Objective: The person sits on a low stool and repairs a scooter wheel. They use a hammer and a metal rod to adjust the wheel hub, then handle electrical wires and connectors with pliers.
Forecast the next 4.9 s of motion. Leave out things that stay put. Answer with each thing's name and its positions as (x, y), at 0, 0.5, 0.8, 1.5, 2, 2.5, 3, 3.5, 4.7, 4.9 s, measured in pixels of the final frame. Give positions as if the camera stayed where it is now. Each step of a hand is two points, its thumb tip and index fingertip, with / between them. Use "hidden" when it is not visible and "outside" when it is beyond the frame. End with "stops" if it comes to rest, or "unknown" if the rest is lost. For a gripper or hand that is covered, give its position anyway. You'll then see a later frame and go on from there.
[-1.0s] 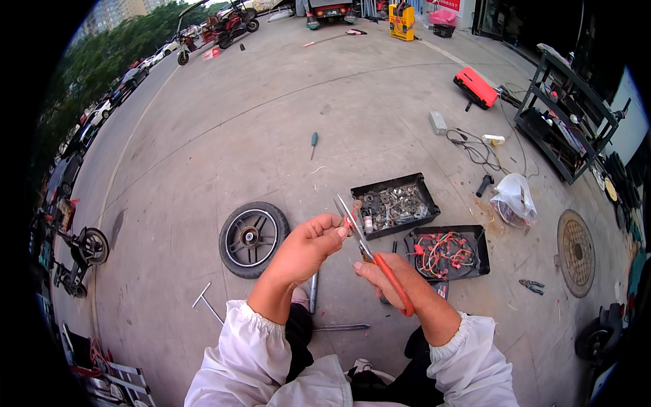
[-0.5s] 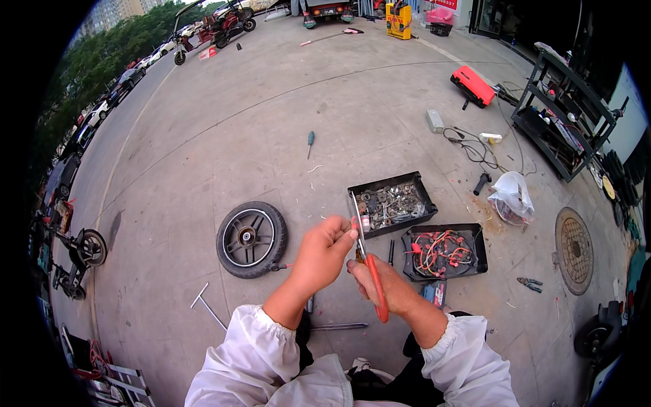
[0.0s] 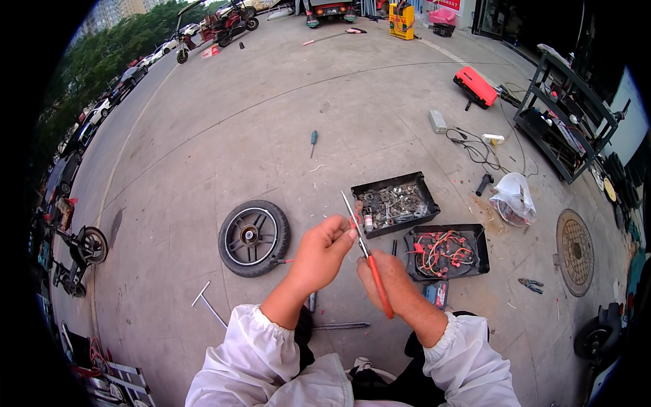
red-handled scissors: (367, 253) (371, 256) (409, 228) (406, 225) (376, 249) (368, 254) (368, 250) (365, 252) (384, 238) (393, 234)
short red wire with ring terminals: (354, 224) (349, 231) (342, 226) (372, 248) (338, 207) (355, 219) (351, 218) (339, 221) (364, 240) (368, 244)
left hand: (354, 233)/(353, 235) (342, 245)/(339, 244) (336, 231)/(342, 241) (366, 256)/(363, 259) (338, 223)/(341, 230) (350, 235)/(349, 242) (349, 235)/(347, 245) (344, 240)/(340, 247) (360, 248)/(356, 251) (361, 255)/(358, 254)
right hand: (361, 263)/(370, 268) (375, 266)/(387, 269) (389, 238)/(394, 248) (381, 236)/(378, 241) (361, 262)/(380, 246) (350, 265)/(371, 259) (363, 256)/(377, 255) (367, 259)/(376, 257) (367, 249)/(378, 232) (369, 248)/(373, 241)

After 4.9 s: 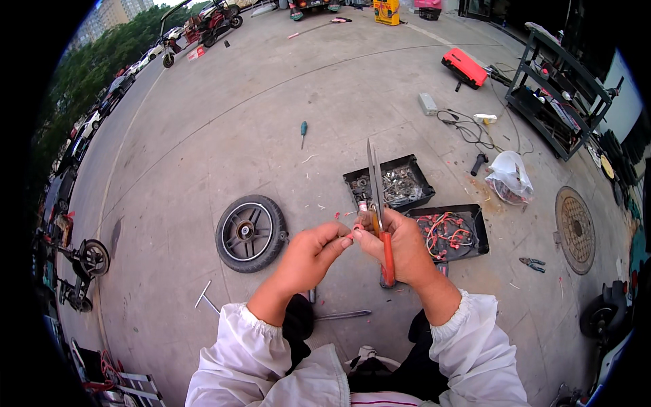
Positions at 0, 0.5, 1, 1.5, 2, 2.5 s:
red-handled scissors: (381, 217) (380, 217) (377, 219) (384, 217) (380, 220) (371, 233)
short red wire with ring terminals: (356, 229) (352, 236) (351, 228) (355, 227) (357, 225) (331, 228)
left hand: (350, 240)/(348, 240) (343, 245)/(346, 244) (346, 231)/(349, 233) (354, 233)/(350, 224) (351, 235)/(351, 232) (307, 204)/(312, 203)
right hand: (357, 232)/(361, 226) (358, 239)/(359, 237) (360, 224)/(354, 232) (362, 221)/(361, 230) (362, 220)/(359, 233) (356, 250)/(388, 239)

